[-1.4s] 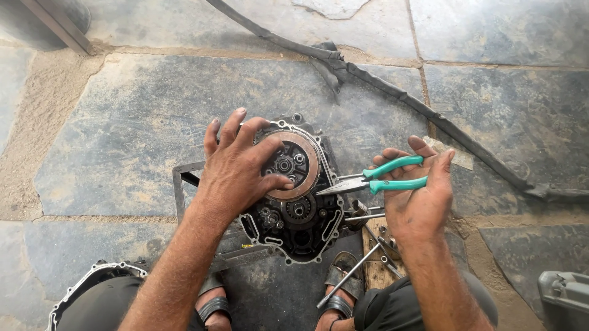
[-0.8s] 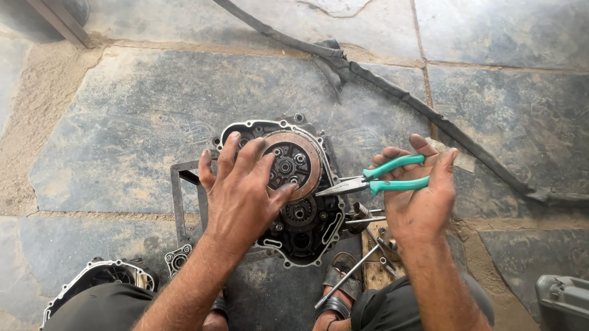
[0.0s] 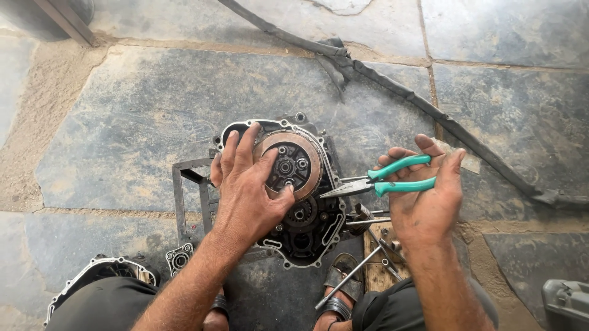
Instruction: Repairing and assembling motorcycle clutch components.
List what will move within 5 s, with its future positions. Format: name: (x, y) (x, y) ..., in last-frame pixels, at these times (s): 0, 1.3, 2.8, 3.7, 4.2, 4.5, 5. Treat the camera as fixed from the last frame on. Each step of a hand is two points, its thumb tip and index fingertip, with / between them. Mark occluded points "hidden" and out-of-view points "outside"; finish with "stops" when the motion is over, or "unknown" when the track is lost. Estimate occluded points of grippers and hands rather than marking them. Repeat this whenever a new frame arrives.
teal-handled needle-nose pliers: (377, 182) (405, 210) (340, 220) (290, 244) (286, 248) (294, 242) (366, 203)
left hand: (288, 191)/(273, 156) (280, 204)/(259, 151) (301, 274)/(283, 193) (281, 257)/(282, 239) (278, 260)/(272, 243) (281, 269)/(282, 211) (280, 225)/(257, 175)
right hand: (465, 154)/(417, 139) (513, 206)/(463, 177) (413, 193)/(376, 178) (290, 275)/(299, 226) (291, 266)/(290, 226) (295, 263)/(297, 225) (354, 212)/(339, 204)

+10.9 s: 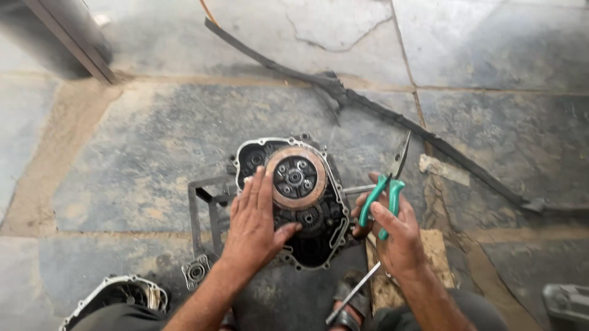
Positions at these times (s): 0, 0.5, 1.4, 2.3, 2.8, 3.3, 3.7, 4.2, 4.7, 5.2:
teal-handled needle-nose pliers: (390, 185) (360, 185) (347, 193) (322, 201) (318, 204) (315, 199) (328, 194) (325, 203) (335, 198) (507, 195)
left hand: (298, 230)/(267, 169) (302, 226)/(278, 172) (290, 190)/(289, 173) (310, 218)/(268, 150) (309, 222)/(271, 151) (310, 220)/(270, 149) (309, 221)/(271, 149) (310, 218)/(270, 147) (310, 217)/(270, 147) (303, 204)/(270, 141)
right hand: (377, 203)/(374, 174) (360, 205)/(365, 184) (345, 217)/(349, 195) (334, 229)/(337, 208) (342, 228)/(343, 204) (339, 227)/(344, 208) (347, 222)/(349, 207) (349, 236)/(345, 196) (359, 217)/(356, 200) (483, 192)/(488, 179)

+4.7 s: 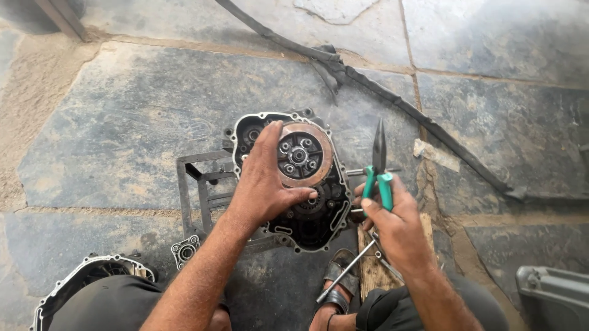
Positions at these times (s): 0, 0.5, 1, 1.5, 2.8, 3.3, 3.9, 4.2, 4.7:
teal-handled needle-nose pliers: (378, 176) (528, 184) (397, 274) (384, 283) stops
large steel T-handle socket wrench: (354, 262) (354, 262) (354, 262) (360, 246) (408, 283) (394, 259) (459, 251) (448, 241) (431, 237)
round clutch hub with copper-coloured rim: (298, 155) (300, 145) (287, 137) (296, 140) stops
left hand: (315, 199)/(277, 124) (307, 186)/(278, 118) (304, 174)/(268, 109) (311, 177)/(276, 108) (294, 189)/(286, 97) (298, 183)/(285, 102) (294, 181)/(283, 100) stops
right hand: (366, 201)/(364, 184) (487, 181)/(493, 169) (400, 260)/(406, 272) (350, 245)/(364, 253) (325, 225)/(355, 198) (328, 223)/(356, 196) (345, 224)/(376, 202) (337, 227)/(365, 203) (335, 225)/(365, 203)

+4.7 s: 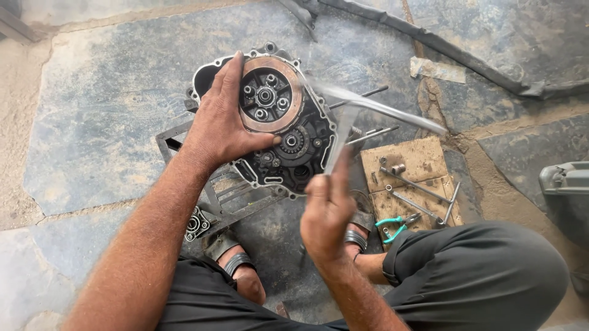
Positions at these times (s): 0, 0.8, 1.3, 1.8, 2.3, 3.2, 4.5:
large steel T-handle socket wrench: (335, 154) (321, 152) (361, 160) (303, 156) (329, 156) (315, 154) (319, 162)
right hand: (326, 177)/(352, 146) (309, 177)/(332, 143) (328, 176)/(362, 146) (304, 177)/(323, 146) (310, 177)/(332, 143) (313, 173)/(333, 140) (322, 178)/(350, 147)

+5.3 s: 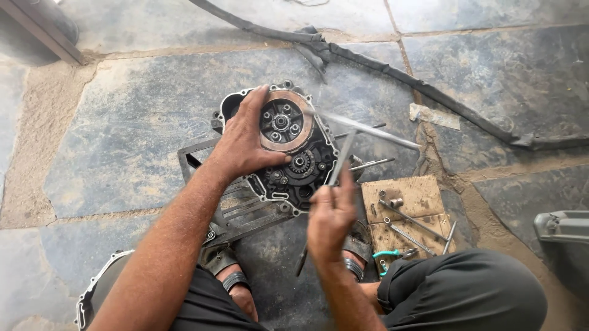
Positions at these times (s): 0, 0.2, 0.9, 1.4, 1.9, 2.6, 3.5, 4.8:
large steel T-handle socket wrench: (335, 177) (381, 173) (367, 153) (327, 60) (325, 23) (313, 23) (322, 47) (312, 32)
left hand: (287, 164)/(261, 86) (289, 166)/(275, 97) (288, 157)/(268, 111) (305, 155)/(242, 114) stops
right hand: (321, 189)/(342, 161) (363, 185)/(384, 157) (347, 155)/(346, 139) (325, 58)/(314, 43) (320, 45)/(304, 37) (307, 33)/(291, 33) (314, 37)/(299, 36) (308, 47)/(293, 51)

